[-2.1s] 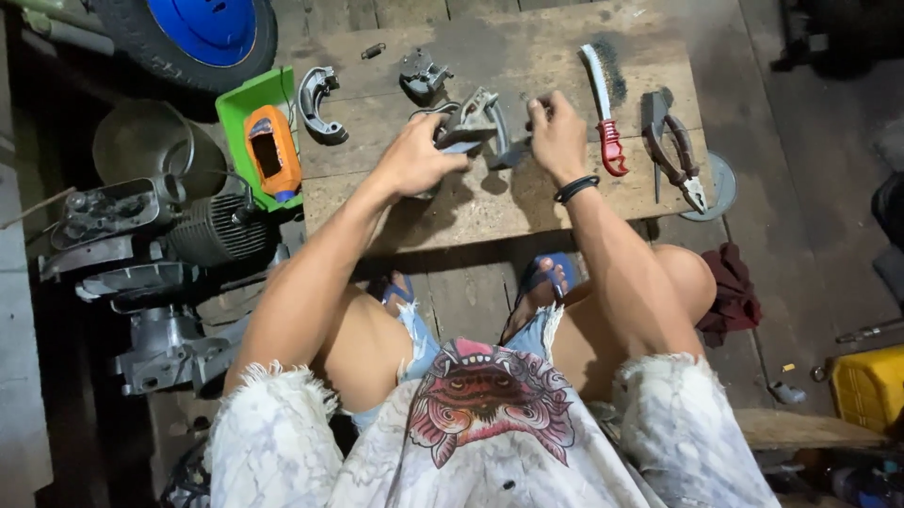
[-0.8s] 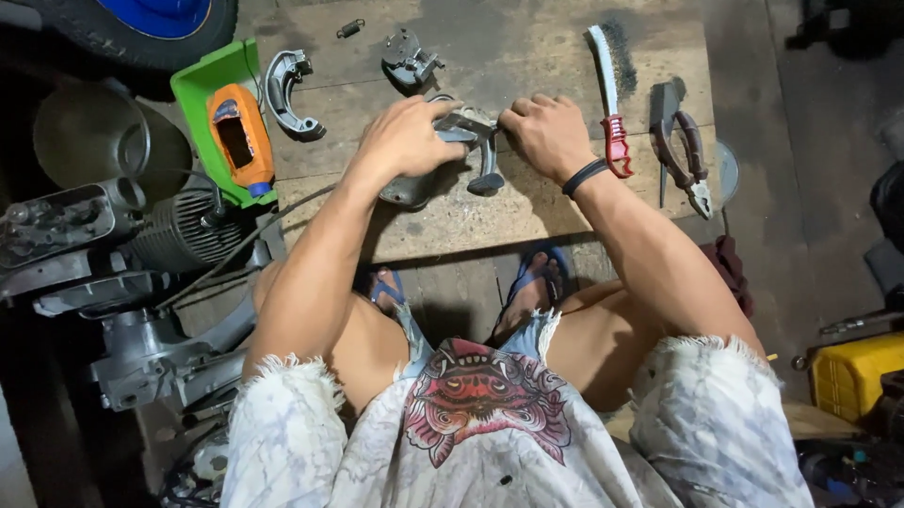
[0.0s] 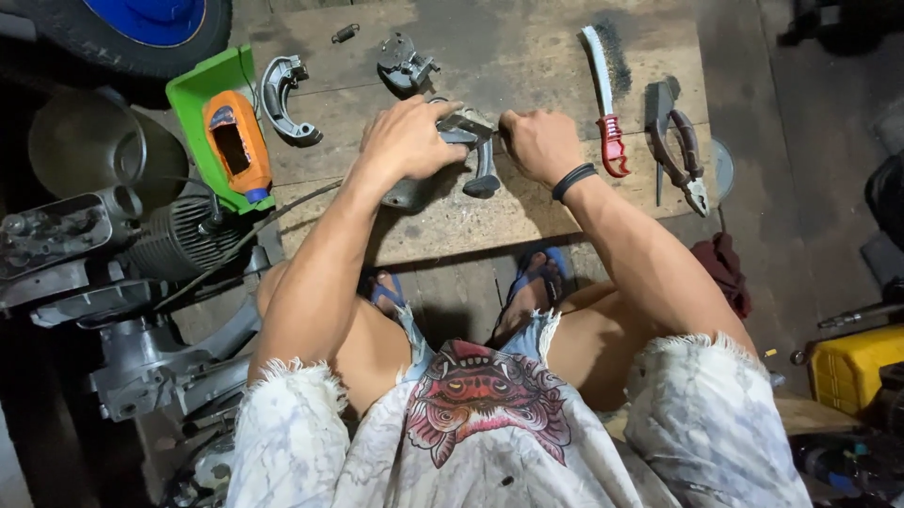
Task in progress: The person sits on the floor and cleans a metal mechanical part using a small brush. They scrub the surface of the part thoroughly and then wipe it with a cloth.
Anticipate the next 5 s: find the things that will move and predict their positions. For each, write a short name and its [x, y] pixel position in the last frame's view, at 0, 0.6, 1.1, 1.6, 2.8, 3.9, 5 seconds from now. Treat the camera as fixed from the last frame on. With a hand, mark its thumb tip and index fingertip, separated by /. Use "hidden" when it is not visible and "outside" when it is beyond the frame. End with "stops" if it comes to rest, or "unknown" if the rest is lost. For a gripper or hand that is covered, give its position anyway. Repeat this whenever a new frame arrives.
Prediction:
grey metal brake pedal assembly with cable: [456, 135] [458, 137] [459, 136] [460, 137] [463, 136] [472, 140] [474, 137]
left hand: [462, 152]/[462, 100] [469, 152]/[459, 100] [470, 156]/[462, 100] [472, 156]/[464, 99] [482, 154]/[465, 113] [482, 154]/[472, 116] [475, 154]/[482, 95]
right hand: [503, 128]/[515, 132] [502, 142]/[517, 156] [511, 151]/[521, 156] [501, 151]/[523, 156] [510, 147]/[524, 135] [510, 163]/[526, 156] [496, 151]/[507, 141]

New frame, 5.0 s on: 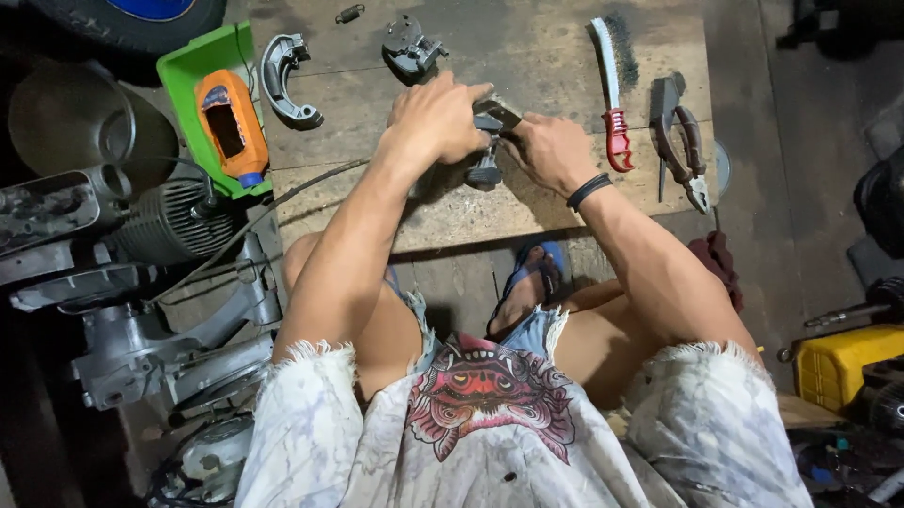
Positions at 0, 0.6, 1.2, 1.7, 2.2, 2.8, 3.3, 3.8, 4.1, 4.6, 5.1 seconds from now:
right hand: [500, 141]/[511, 131] [514, 136]/[531, 150] [505, 166]/[532, 159] [502, 156]/[526, 156] [508, 154]/[508, 158] [506, 132]/[523, 138] [513, 140]/[521, 141] [511, 137]/[525, 149] [512, 138]/[526, 151] [511, 133]/[525, 142] [510, 144]/[508, 132]

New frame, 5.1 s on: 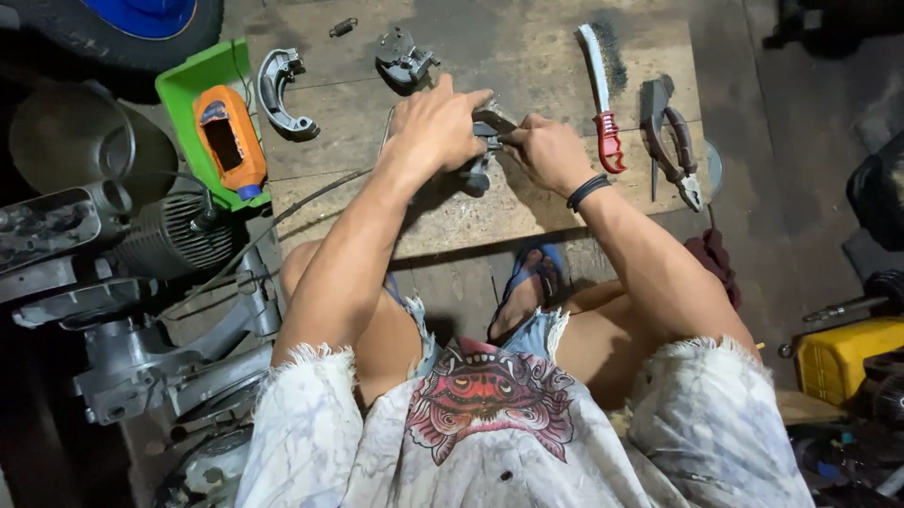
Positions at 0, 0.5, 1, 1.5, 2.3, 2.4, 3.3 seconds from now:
small dark abrasive scrubbing piece: [507, 145] [504, 144] [488, 158] stops
right hand: [504, 149]/[502, 137] [506, 144]/[506, 135] [489, 165]/[487, 156] [494, 162]/[498, 169] [495, 166]/[500, 172] [512, 149]/[524, 157] [495, 168]/[495, 173]

